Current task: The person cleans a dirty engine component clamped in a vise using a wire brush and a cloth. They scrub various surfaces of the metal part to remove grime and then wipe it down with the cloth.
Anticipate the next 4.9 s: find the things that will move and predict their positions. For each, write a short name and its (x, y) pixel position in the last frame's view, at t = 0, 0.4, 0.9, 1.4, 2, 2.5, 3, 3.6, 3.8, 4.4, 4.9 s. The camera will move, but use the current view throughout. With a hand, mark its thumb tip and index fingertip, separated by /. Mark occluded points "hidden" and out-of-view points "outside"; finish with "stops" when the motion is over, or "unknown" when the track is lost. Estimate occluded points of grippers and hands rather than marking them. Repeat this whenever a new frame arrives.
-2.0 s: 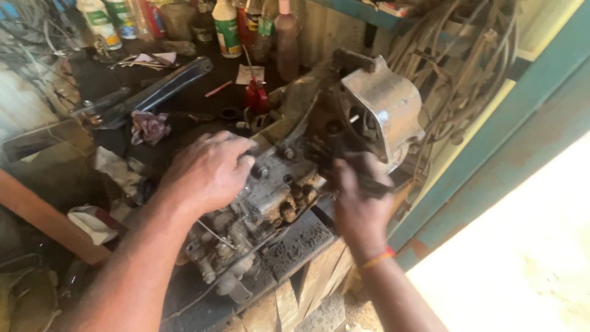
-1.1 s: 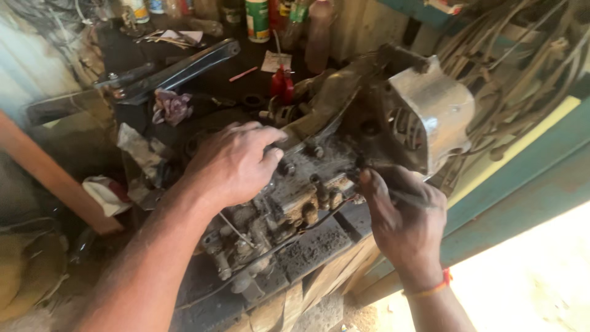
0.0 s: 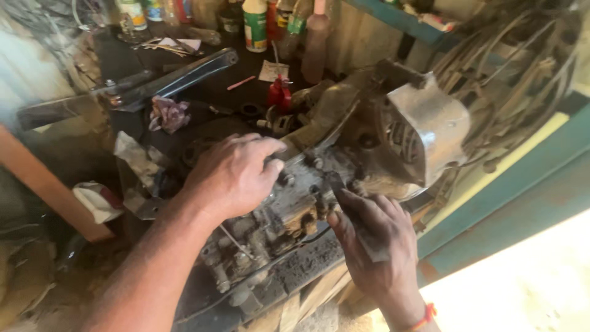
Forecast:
flat dark metal scraper blade: (360, 224) (356, 215) (345, 191) (392, 214) (381, 197) (366, 177) (392, 149) (397, 157) (376, 164) (362, 163) (360, 182)
right hand: (329, 214)/(342, 193) (331, 208)/(341, 186) (331, 187)/(339, 168) (375, 199)/(376, 177) (362, 182)/(364, 166) (353, 157)/(356, 147) (378, 133)/(372, 124) (376, 134)/(378, 130) (359, 152)/(360, 147) (348, 151)/(348, 143) (345, 164)/(344, 154)

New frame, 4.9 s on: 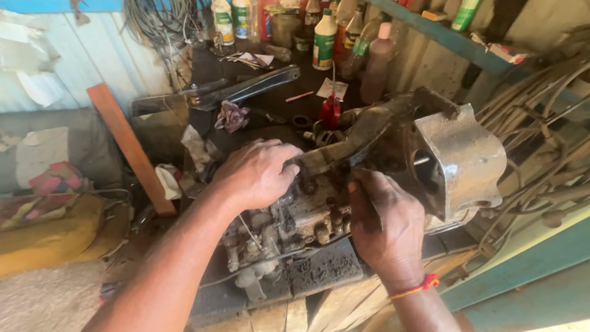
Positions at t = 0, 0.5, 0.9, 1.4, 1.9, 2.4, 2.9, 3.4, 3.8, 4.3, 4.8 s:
flat dark metal scraper blade: (369, 203) (352, 199) (347, 195) (348, 207) (357, 213) (364, 202) (390, 246) outside outside outside outside
crumpled pink cloth: (231, 116) (231, 116) (227, 112) (236, 80) (283, 133) (289, 149) (352, 114) (367, 175) (337, 228) (293, 217) (331, 196)
left hand: (294, 170)/(295, 154) (226, 74)/(224, 64) (228, 122)/(232, 119) (236, 64)/(237, 79) (276, 122)/(288, 120) (286, 130)/(292, 136) (345, 121)/(357, 100) (361, 161)/(358, 163) (341, 217)/(325, 226) (264, 207)/(255, 216) (298, 184)/(316, 192)
right hand: (357, 182)/(358, 173) (345, 192)/(346, 175) (338, 187)/(340, 165) (336, 199)/(341, 178) (348, 204)/(349, 184) (362, 190)/(362, 173) (376, 224)/(379, 218) (381, 311)/(388, 295) (376, 317)/(385, 300) (372, 330)/(383, 314) (356, 330)/(367, 311)

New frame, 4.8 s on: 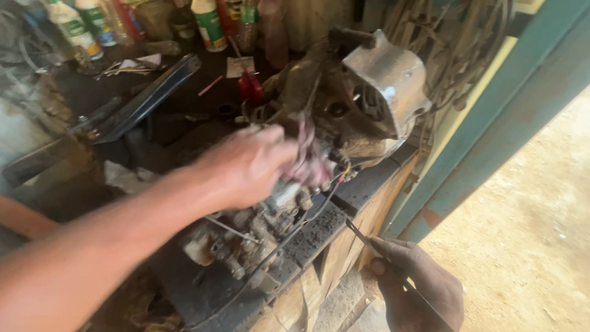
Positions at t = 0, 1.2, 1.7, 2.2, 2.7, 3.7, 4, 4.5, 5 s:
flat dark metal scraper blade: (396, 274) (400, 276) (425, 266) (434, 252) (323, 165) (326, 189) (315, 195) (303, 207) (314, 190)
crumpled pink cloth: (306, 161) (354, 191) (331, 198) (248, 191) (256, 135) (250, 142) (253, 143) (257, 141) (247, 121)
left hand: (272, 163)/(290, 164) (339, 184)/(335, 193) (308, 178)/(313, 185) (233, 157)/(244, 173) (238, 130)/(236, 125) (230, 141)/(234, 135) (237, 144)/(235, 139) (233, 147)/(238, 142) (228, 119)/(227, 123)
right hand: (375, 262)/(378, 243) (378, 264)/(379, 248) (401, 250)/(405, 233) (407, 233)/(406, 222) (305, 166)/(309, 160) (316, 191)/(312, 180) (304, 193)/(299, 187) (297, 206)/(284, 197) (295, 186)/(288, 183)

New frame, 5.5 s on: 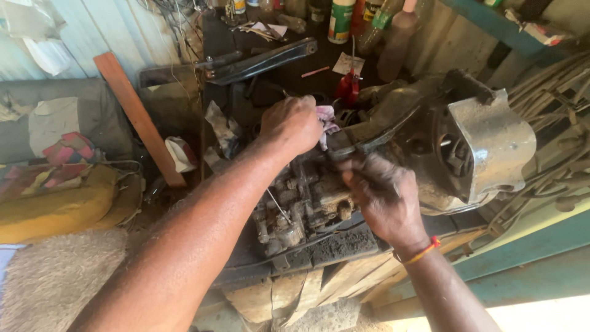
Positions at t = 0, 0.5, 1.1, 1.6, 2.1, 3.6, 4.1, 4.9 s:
flat dark metal scraper blade: (364, 177) (373, 197) (372, 197) (351, 193) (371, 183) (427, 282) (428, 286) (423, 298)
crumpled pink cloth: (325, 121) (326, 124) (326, 123) (327, 123) (332, 121) (345, 146) (343, 168) (377, 140)
left hand: (308, 120)/(309, 114) (310, 123)/(308, 118) (310, 120)/(309, 115) (311, 120)/(310, 116) (316, 122)/(318, 119) (355, 181)/(341, 156) (344, 180)/(318, 140) (371, 171)/(388, 145)
right hand: (349, 173)/(342, 167) (354, 186)/(344, 186) (355, 174)/(345, 174) (342, 180)/(340, 170) (359, 172)/(351, 167) (421, 285)/(424, 271) (423, 292)/(422, 286) (418, 301)/(427, 287)

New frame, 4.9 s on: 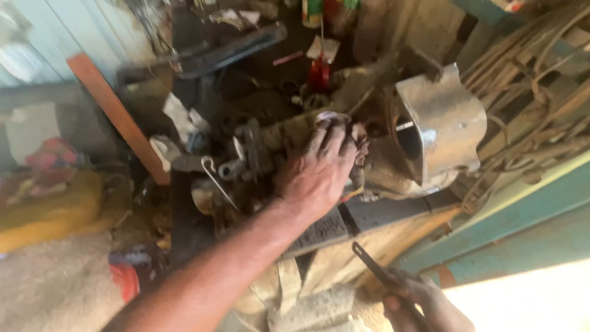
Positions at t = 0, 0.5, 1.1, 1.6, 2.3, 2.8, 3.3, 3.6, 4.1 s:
flat dark metal scraper blade: (395, 288) (378, 292) (414, 287) (340, 211) (338, 195) (349, 190) (346, 192) (348, 192) (352, 190)
crumpled pink cloth: (343, 131) (372, 135) (242, 132) (280, 125) (282, 134) (287, 129) (285, 129) (288, 133) (290, 131)
left hand: (339, 162)/(355, 135) (348, 145)/(357, 144) (220, 137)/(232, 135) (261, 121)/(263, 126) (269, 130)/(267, 130) (270, 133)/(271, 127) (274, 131)/(272, 124) (274, 129)/(273, 124) (278, 130)/(273, 129)
right hand: (391, 290)/(398, 277) (375, 301)/(377, 290) (404, 285)/(415, 264) (335, 198)/(326, 188) (341, 187)/(318, 182) (362, 200)/(341, 165) (342, 192)/(329, 171) (340, 200)/(329, 170) (349, 173)/(335, 165)

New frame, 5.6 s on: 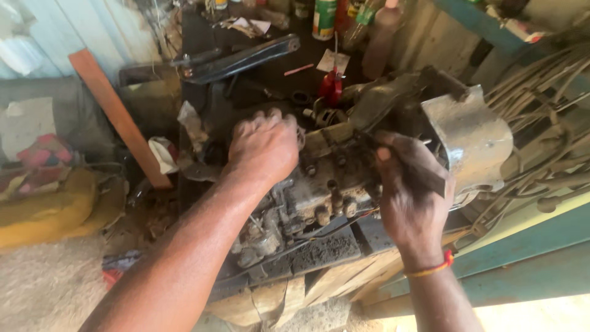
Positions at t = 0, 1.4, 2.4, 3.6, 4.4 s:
flat dark metal scraper blade: (406, 164) (419, 269) (415, 220) (389, 200) (383, 187)
right hand: (383, 151)/(378, 140) (409, 235)/(416, 226) (390, 205)/(406, 202) (364, 191)/(376, 195) (358, 184)/(370, 183)

